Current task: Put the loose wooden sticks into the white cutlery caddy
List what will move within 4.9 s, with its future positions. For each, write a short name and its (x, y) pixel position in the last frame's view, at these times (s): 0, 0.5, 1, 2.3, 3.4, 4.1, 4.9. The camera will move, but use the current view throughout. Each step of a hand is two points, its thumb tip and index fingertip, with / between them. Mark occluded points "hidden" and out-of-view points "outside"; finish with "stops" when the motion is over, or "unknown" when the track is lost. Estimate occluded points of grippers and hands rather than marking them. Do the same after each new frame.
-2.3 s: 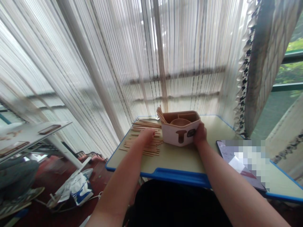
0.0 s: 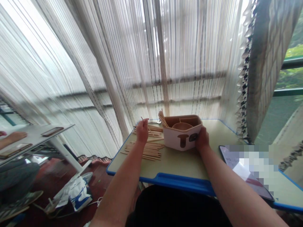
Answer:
wooden stick: (143, 119) (149, 121) (144, 115) (163, 125) hidden hidden hidden
wooden stick: hidden hidden hidden hidden (160, 139) (154, 121) (150, 120)
left hand: (147, 120)/(149, 119) (145, 119)/(146, 120) (134, 115)/(137, 117) (161, 125)/(160, 125) (158, 143)/(159, 143) (153, 124)/(154, 124) (145, 119)/(146, 120)

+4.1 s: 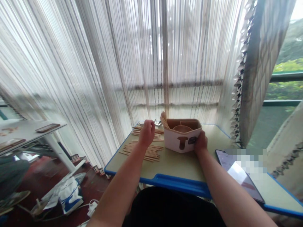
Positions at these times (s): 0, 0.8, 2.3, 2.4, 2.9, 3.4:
left hand: (154, 124)/(155, 124) (147, 120)/(147, 121) (150, 145)/(153, 144) (150, 146)/(152, 146) (149, 145)/(151, 144) (145, 119)/(144, 118)

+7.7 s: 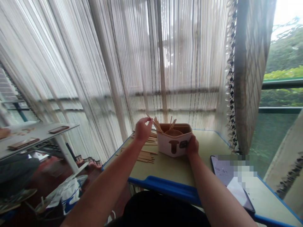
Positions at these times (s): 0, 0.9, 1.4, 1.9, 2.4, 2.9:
wooden stick: hidden hidden hidden (142, 136) (139, 121) (153, 123)
left hand: (152, 120)/(152, 119) (145, 152)/(146, 153) (145, 150)/(145, 150) (144, 138)/(145, 138) (138, 121)/(137, 121) (152, 123)/(152, 122)

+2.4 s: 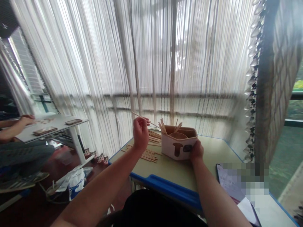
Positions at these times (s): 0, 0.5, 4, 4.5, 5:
wooden stick: (147, 120) (160, 124) hidden hidden hidden
left hand: (146, 120)/(145, 120) (160, 124)/(159, 124) (154, 153)/(156, 154) (156, 155)/(157, 155) (160, 156)/(163, 154)

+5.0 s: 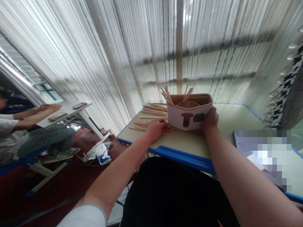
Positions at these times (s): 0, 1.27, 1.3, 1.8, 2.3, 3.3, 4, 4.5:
wooden stick: (166, 126) (155, 82) (157, 82) (164, 93) hidden hidden hidden hidden
bunch of wooden sticks: (172, 97) (172, 97) (172, 97) (172, 97) (170, 96) (183, 91) (170, 100) (171, 99)
left hand: (167, 127)/(170, 125) (140, 66)/(143, 64) (141, 67)/(144, 65) (158, 82)/(158, 81) (177, 96)/(167, 90) (194, 92)/(189, 90) (177, 86)/(171, 89) (175, 82)/(170, 87)

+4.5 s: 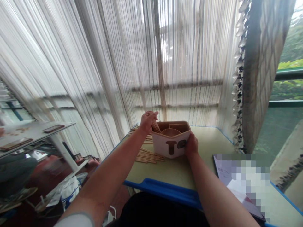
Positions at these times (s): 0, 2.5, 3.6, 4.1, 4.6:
wooden stick: hidden (153, 141) (155, 124) stops
left hand: (158, 112)/(154, 115) (152, 145)/(153, 143) (158, 121)/(152, 110) stops

